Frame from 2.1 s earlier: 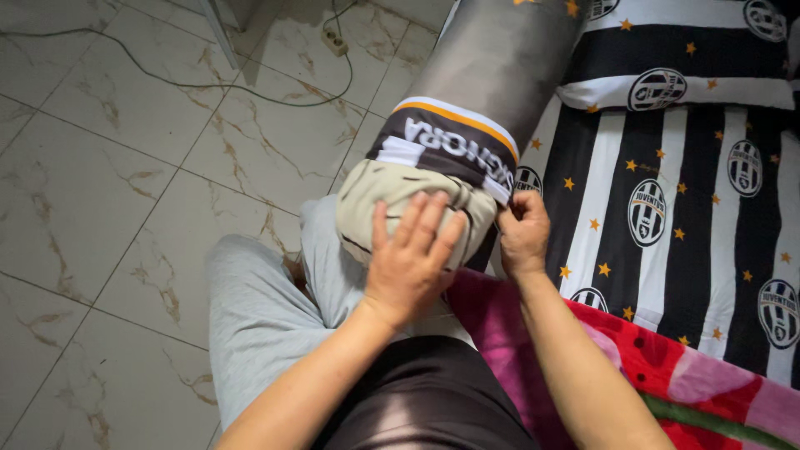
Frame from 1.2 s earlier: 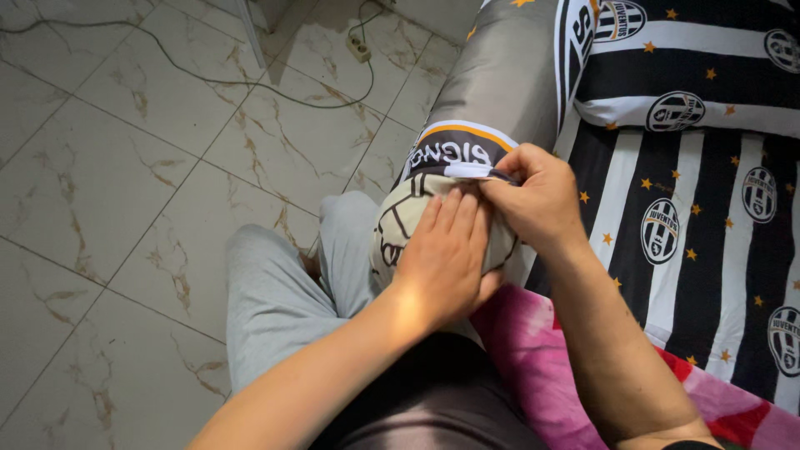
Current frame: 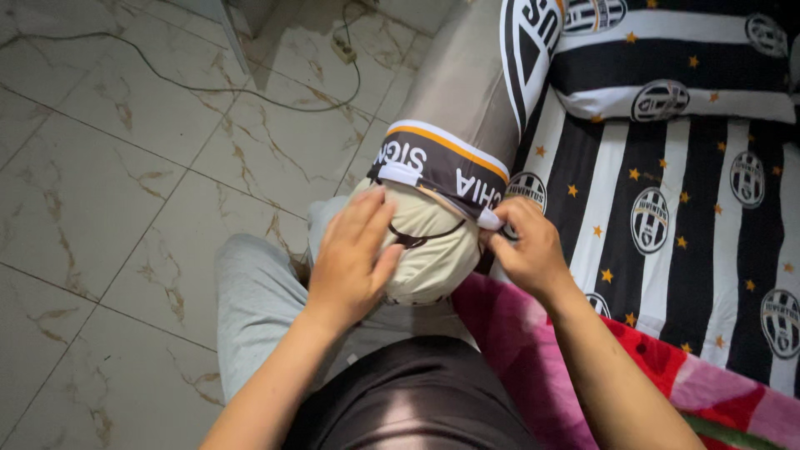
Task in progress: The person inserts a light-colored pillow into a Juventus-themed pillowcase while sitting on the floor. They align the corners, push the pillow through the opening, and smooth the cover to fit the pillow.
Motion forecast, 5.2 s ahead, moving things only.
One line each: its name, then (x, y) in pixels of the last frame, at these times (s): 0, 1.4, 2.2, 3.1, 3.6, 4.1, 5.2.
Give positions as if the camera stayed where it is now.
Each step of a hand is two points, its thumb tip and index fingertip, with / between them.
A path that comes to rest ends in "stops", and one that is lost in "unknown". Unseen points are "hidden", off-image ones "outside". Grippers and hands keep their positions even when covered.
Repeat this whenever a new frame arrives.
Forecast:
light-colored bolster pillow: (428, 247) (412, 228) (406, 256) (439, 233) (412, 221) (407, 218) (372, 251)
gray Juventus bolster pillowcase: (478, 94) (494, 86) (493, 104) (481, 89) (482, 89) (465, 83) (476, 115)
left hand: (402, 247)/(391, 199) (476, 255)/(471, 208) (496, 254)/(488, 247) (441, 262)/(419, 212) (451, 272)/(477, 247) (455, 282)/(456, 218) (453, 266)/(444, 246)
right hand: (490, 232)/(495, 219) (464, 185)/(477, 185) (444, 239)/(463, 243) (496, 227)/(507, 206) (503, 211)/(509, 205) (484, 174)/(485, 172) (430, 250)/(446, 257)

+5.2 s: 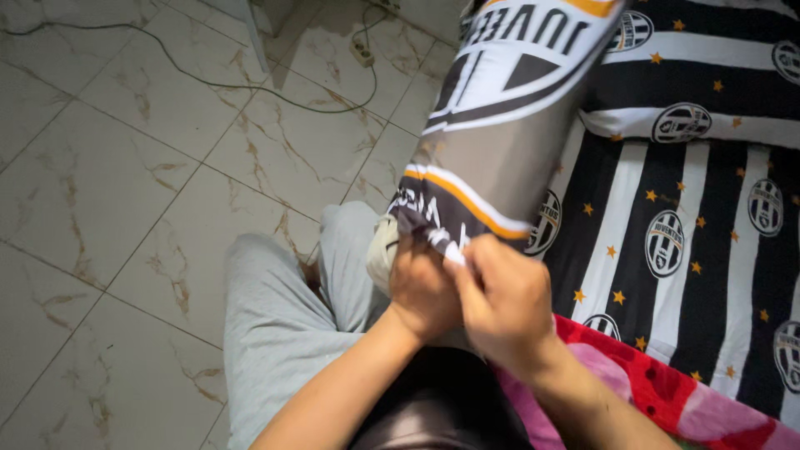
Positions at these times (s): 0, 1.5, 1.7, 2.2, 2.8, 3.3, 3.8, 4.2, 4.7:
light-colored bolster pillow: (388, 250) (423, 220) (421, 215) (465, 247) (417, 240) (404, 222) (451, 258) (488, 271) (664, 421)
gray Juventus bolster pillowcase: (506, 119) (524, 92) (520, 89) (504, 93) (501, 95) (518, 100) (510, 115) (517, 109) (518, 230)
left hand: (469, 270)/(460, 249) (453, 284)/(453, 231) (447, 271)/(454, 206) (478, 288)/(456, 216) (482, 236)/(477, 208) (474, 223)/(464, 219) (403, 241)/(382, 206) (456, 222)/(441, 188) (496, 319)/(475, 310)
right hand: (450, 252)/(466, 260) (493, 221)/(501, 211) (486, 204)/(491, 197) (485, 190)/(490, 198) (463, 197)/(473, 203) (450, 214)/(460, 216) (519, 233)/(523, 235) (574, 141)/(545, 141) (636, 266)/(616, 231)

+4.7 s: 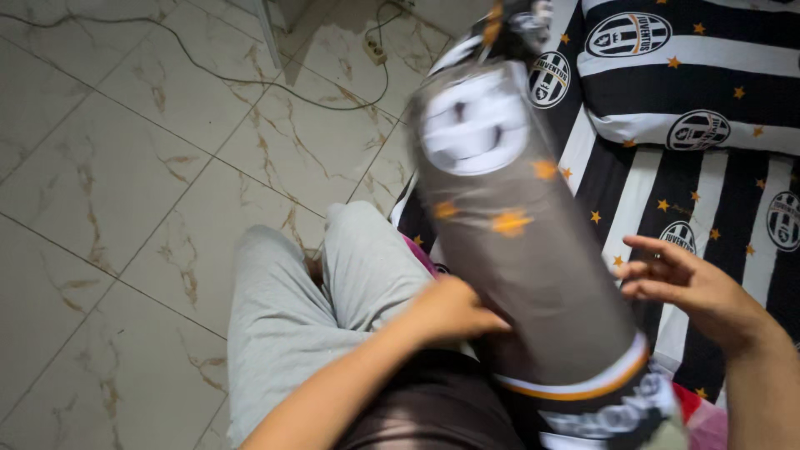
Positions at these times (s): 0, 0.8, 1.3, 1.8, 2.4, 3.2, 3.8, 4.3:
gray Juventus bolster pillowcase: (525, 238) (515, 249) (508, 259) (518, 270) (496, 272) (502, 277) (564, 243) (525, 263)
left hand: (499, 327)/(479, 317) (419, 203)/(410, 203) (423, 233)/(412, 232) (436, 266)/(434, 260) (421, 201)/(408, 192) (452, 235)/(441, 234) (452, 216)/(437, 184) (430, 239)/(429, 223)
right hand: (645, 278)/(625, 241) (511, 123)/(518, 125) (501, 145)/(502, 150) (507, 162)/(518, 152) (448, 157)/(451, 147) (469, 224)/(476, 215) (579, 146)/(576, 152) (520, 201)/(515, 200)

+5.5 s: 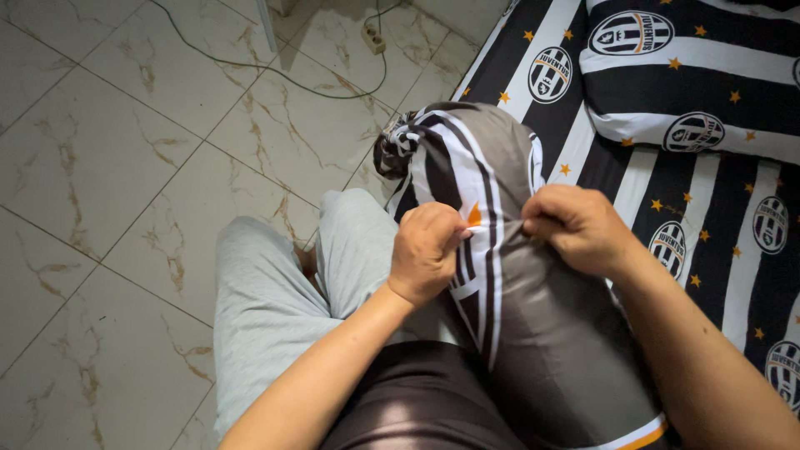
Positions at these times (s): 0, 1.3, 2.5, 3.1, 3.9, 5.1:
gray Juventus bolster pillowcase: (531, 281) (593, 266) (524, 283) (522, 283) (549, 291) (507, 275)
left hand: (470, 233)/(464, 229) (478, 216)/(465, 190) (427, 203)/(421, 209) (449, 243)/(441, 244) (489, 273)/(483, 274) (369, 124)/(375, 123)
right hand: (529, 226)/(530, 222) (599, 174)/(601, 178) (471, 178)/(478, 175) (486, 215)/(493, 214) (564, 234)/(566, 235) (492, 217)/(497, 166)

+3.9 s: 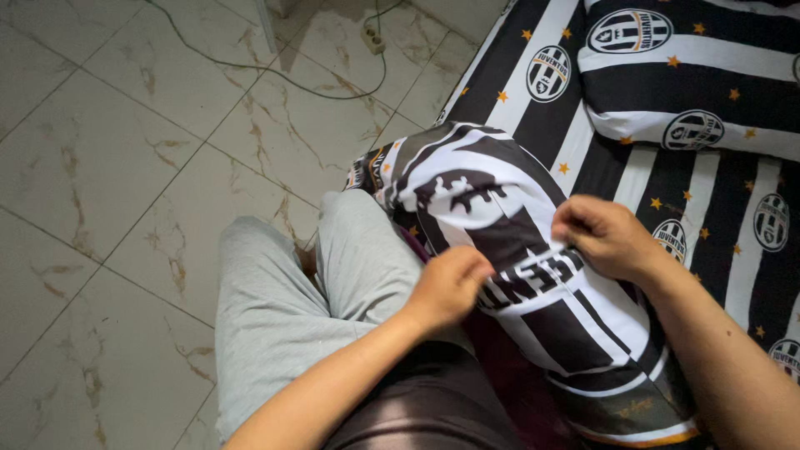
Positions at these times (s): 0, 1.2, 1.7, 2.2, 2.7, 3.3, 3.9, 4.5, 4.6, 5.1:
gray Juventus bolster pillowcase: (544, 288) (502, 273) (489, 261) (519, 266) (554, 263) (580, 269) (585, 226) (522, 250) stops
left hand: (483, 271)/(477, 272) (360, 125)/(366, 124) (378, 181)/(374, 171) (424, 197)/(423, 195) (489, 214)/(493, 211) (465, 219)/(453, 203) (523, 180)/(473, 171) (456, 227)/(446, 212) (452, 216)/(445, 213) (446, 220)/(439, 223)
right hand: (558, 230)/(559, 231) (484, 215)/(487, 163) (460, 219)/(451, 191) (486, 177)/(491, 172) (557, 198)/(558, 197) (607, 188)/(606, 189) (571, 196)/(558, 201) (541, 197)/(539, 168) (524, 189)/(523, 167) (523, 182)/(531, 172)

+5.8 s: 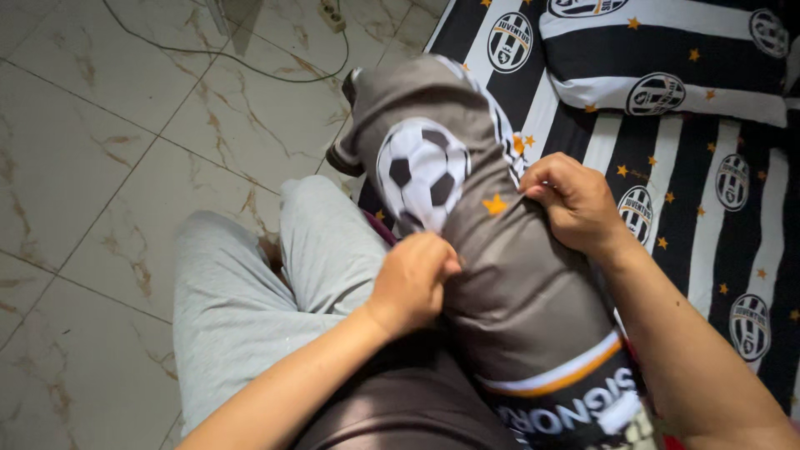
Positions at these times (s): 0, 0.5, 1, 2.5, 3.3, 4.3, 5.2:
light-colored bolster pillow: (635, 432) (638, 438) (636, 428) (602, 426) (583, 425) (628, 434) (598, 408)
gray Juventus bolster pillowcase: (500, 256) (494, 266) (487, 263) (472, 238) (453, 239) (502, 240) (476, 212)
left hand: (451, 261)/(449, 257) (479, 154)/(483, 118) (449, 115)/(450, 106) (395, 179)/(392, 179) (404, 235)/(400, 230) (470, 250)/(473, 239) (448, 168)/(396, 118)
right hand: (525, 190)/(532, 190) (507, 223)/(510, 212) (496, 249)/(502, 245) (460, 211)/(452, 177) (447, 210)/(449, 203) (539, 218)/(541, 214) (525, 171)/(519, 164)

